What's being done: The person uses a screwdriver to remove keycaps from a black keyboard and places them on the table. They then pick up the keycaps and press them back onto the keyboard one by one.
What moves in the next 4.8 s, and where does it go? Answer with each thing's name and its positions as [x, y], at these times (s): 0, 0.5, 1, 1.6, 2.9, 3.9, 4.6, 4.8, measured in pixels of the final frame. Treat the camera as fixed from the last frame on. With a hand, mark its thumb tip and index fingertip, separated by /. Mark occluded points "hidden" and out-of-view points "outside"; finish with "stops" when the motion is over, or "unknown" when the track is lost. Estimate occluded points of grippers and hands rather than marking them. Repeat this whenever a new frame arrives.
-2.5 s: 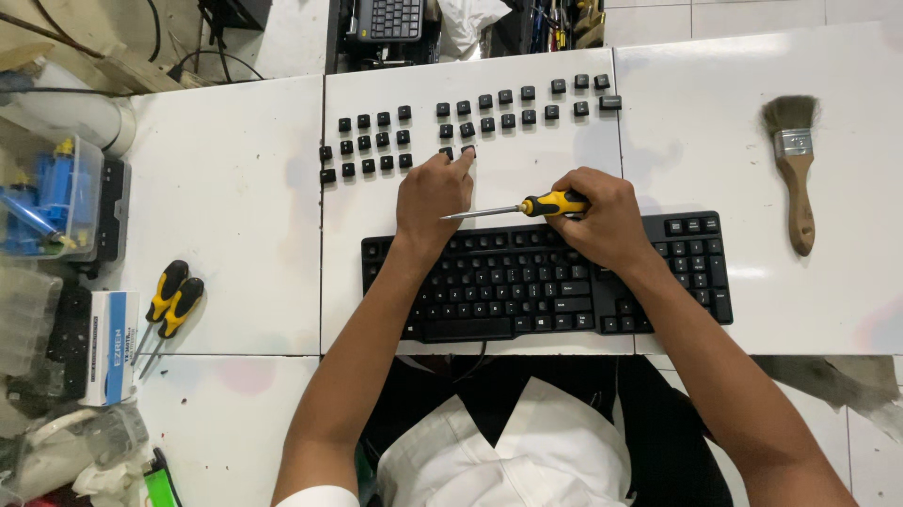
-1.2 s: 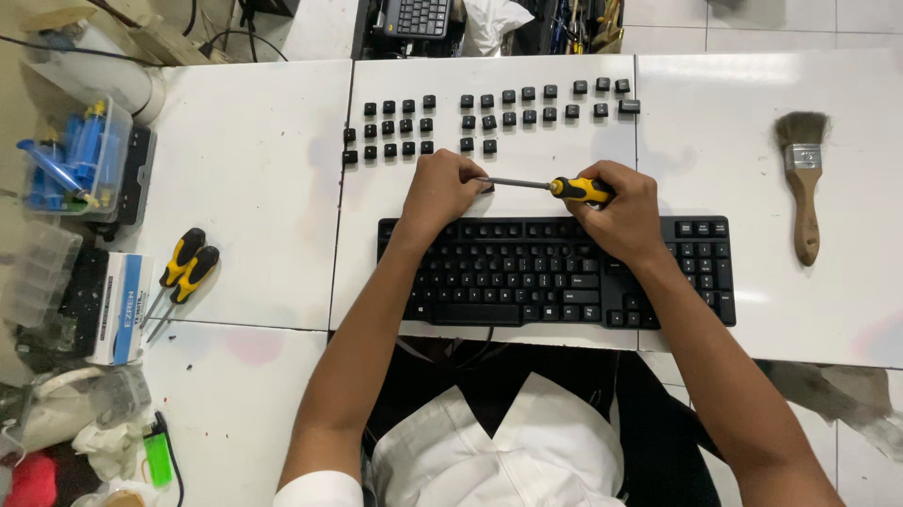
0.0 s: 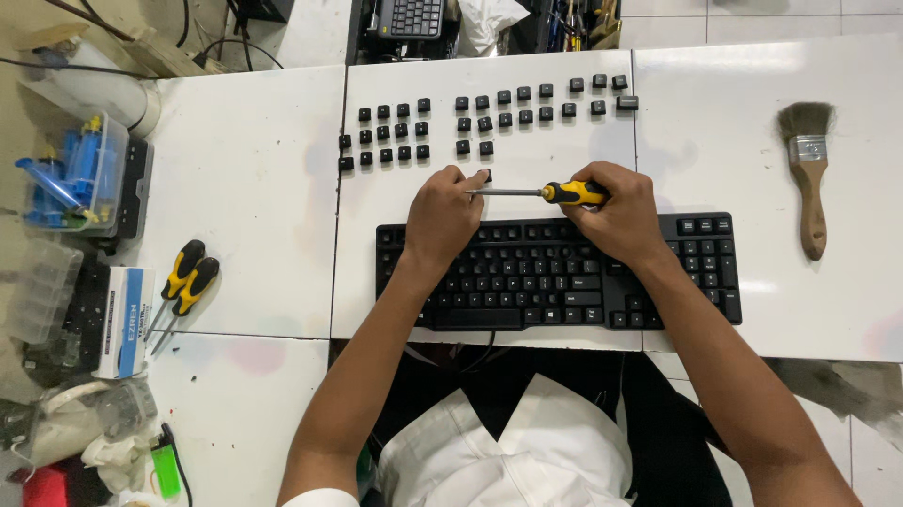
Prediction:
yellow and black flathead screwdriver: [552, 193] [551, 193] [551, 194] [552, 193] [608, 141] [600, 147] stops
black keycap: [485, 175] [506, 142] stops
black keycap: hidden hidden hidden hidden [507, 198] [528, 147] [527, 137] [527, 138]
left hand: [474, 191]/[484, 174] [478, 171]/[504, 141] [466, 173]/[485, 144] [480, 175]/[503, 144] [508, 194]/[514, 186] [523, 179]/[532, 144] [515, 171]/[532, 133] [538, 258]/[535, 242]
right hand: [558, 201]/[573, 187] [558, 202]/[573, 188] [560, 201]/[571, 190] [558, 204]/[571, 190] [588, 165]/[602, 169] stops

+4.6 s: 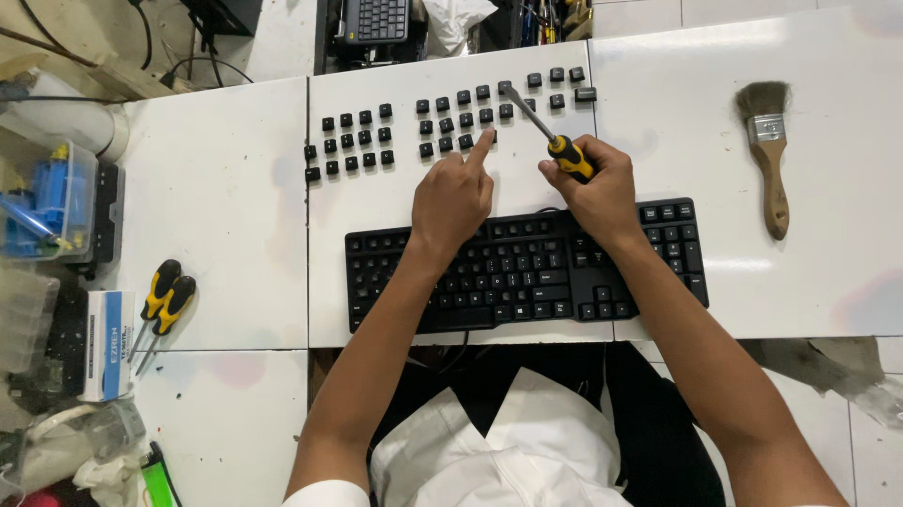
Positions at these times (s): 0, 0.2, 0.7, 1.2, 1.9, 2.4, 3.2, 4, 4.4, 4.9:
yellow and black flathead screwdriver: [556, 142] [557, 142] [559, 140] [552, 146] [553, 145] [550, 146] [532, 194] stops
black keycap: hidden hidden [491, 221] [498, 180] [509, 147] [511, 132] stops
left hand: [476, 171]/[490, 131] [503, 255]/[501, 239] [494, 224]/[494, 213] [493, 176]/[498, 160] [490, 189]/[505, 146] [492, 182]/[510, 130] [493, 309]/[464, 259] [495, 349]/[451, 268] [466, 276]/[459, 232] [501, 230]/[499, 199]
right hand: [544, 161]/[557, 165] [544, 163]/[557, 166] [546, 164]/[559, 165] [542, 167]/[554, 167] [543, 164]/[556, 165] [540, 165]/[552, 165] [548, 166]/[564, 173] [547, 176]/[559, 174] [522, 219]/[522, 208] [497, 289]/[497, 279]

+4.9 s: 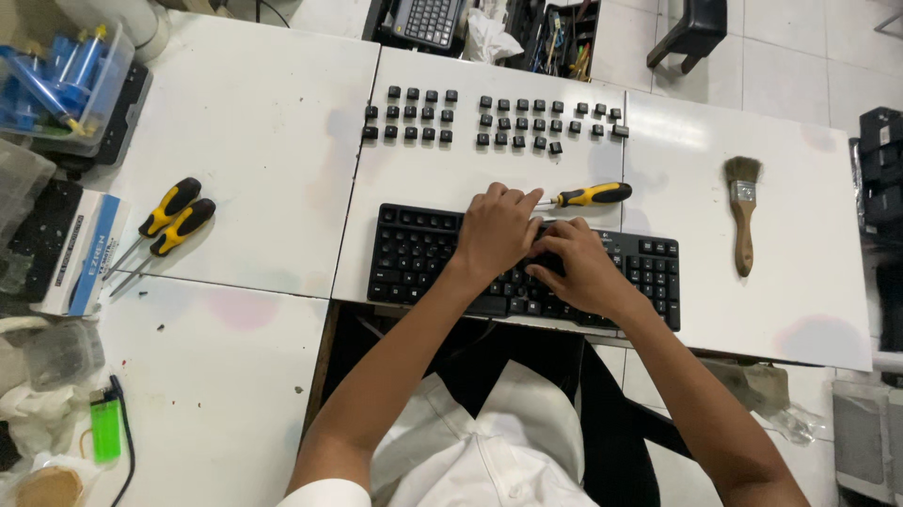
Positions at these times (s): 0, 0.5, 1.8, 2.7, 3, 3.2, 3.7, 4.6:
black keycap: hidden [591, 165] [577, 165] [576, 144] stops
black keycap: hidden hidden hidden hidden hidden hidden [601, 173] [596, 146]
left hand: [537, 221]/[540, 194] [553, 209]/[554, 207] [554, 205]/[552, 206] stops
right hand: [531, 269]/[531, 261] [597, 163]/[595, 154] [578, 176]/[580, 150] [587, 181]/[587, 162] [552, 276]/[552, 254] [543, 270]/[542, 258] [605, 177]/[604, 169] [592, 159]/[592, 141]

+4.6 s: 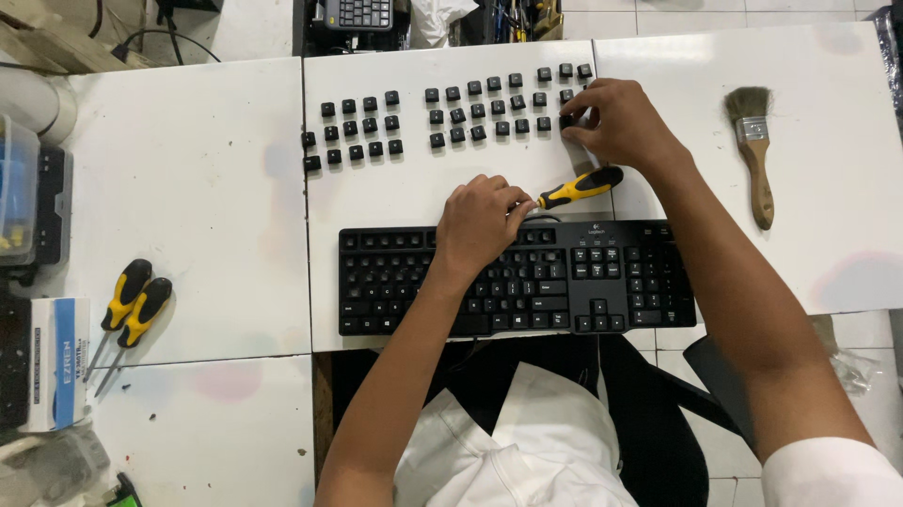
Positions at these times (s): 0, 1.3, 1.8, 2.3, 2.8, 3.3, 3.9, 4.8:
yellow and black flathead screwdriver: [547, 199] [544, 215] [543, 211] [548, 204] [540, 212] [546, 226] [555, 212] [554, 209]
black keycap: hidden hidden [594, 148] [585, 117] stops
black keycap: hidden hidden hidden hidden hidden hidden [618, 127] [606, 113]
right hand: [566, 136]/[562, 115] [587, 191]/[589, 181] [596, 155]/[595, 130] [582, 131]/[582, 110] [587, 196]/[583, 176] [566, 289]/[563, 269] [628, 124]/[623, 122] [605, 127]/[607, 105]

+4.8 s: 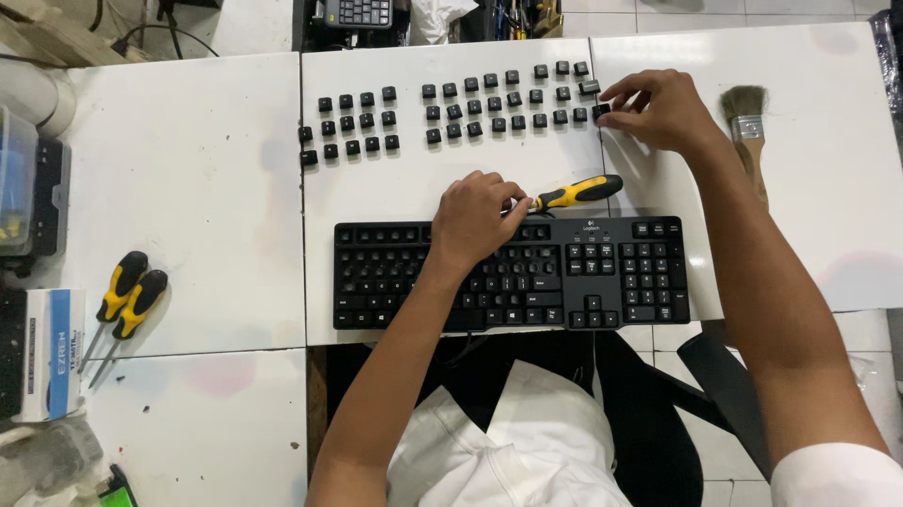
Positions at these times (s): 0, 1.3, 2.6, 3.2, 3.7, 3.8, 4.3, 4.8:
yellow and black flathead screwdriver: [545, 201] [527, 226] [354, 267] [354, 267] [480, 153] [507, 145] [533, 191] [533, 191]
black keycap: hidden hidden hidden [352, 262] [322, 256] [318, 254] stops
left hand: [530, 200]/[519, 201] [332, 258]/[337, 233] [334, 251]/[346, 240] [338, 292]/[337, 261] [337, 259]/[321, 245] [334, 256]/[316, 242] stops
right hand: [601, 125]/[603, 104] [568, 214]/[564, 194] [365, 315]/[365, 304] [363, 272]/[360, 260] [518, 157]/[500, 127] [561, 148]/[545, 111] [588, 103]/[580, 84] [554, 126]/[550, 102]

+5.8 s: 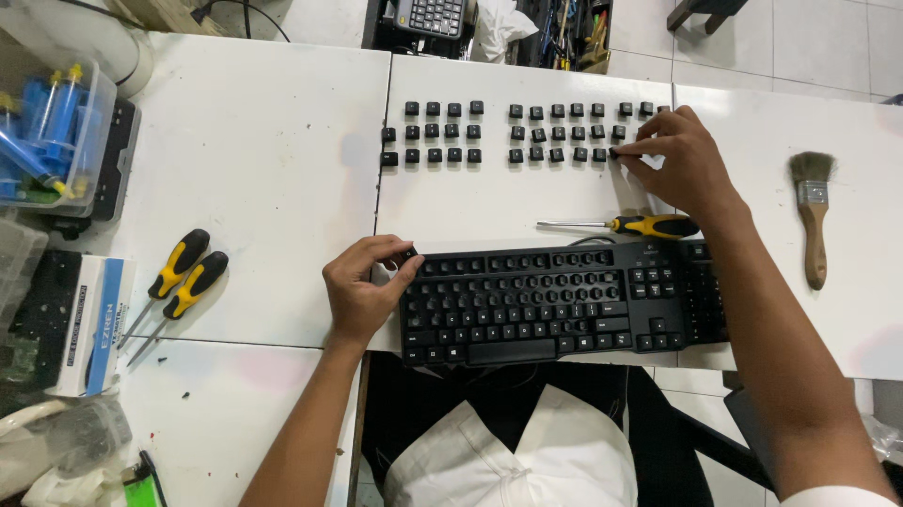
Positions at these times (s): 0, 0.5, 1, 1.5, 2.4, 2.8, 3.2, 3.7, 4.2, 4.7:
right hand: [627, 158]/[622, 146] [638, 161]/[638, 142] [662, 156]/[657, 139] [659, 163]/[658, 145] [658, 163]/[656, 142] [639, 168]/[641, 144] [632, 162]/[636, 141] [667, 163]/[656, 149] [667, 168]/[659, 143] [686, 164]/[688, 137]

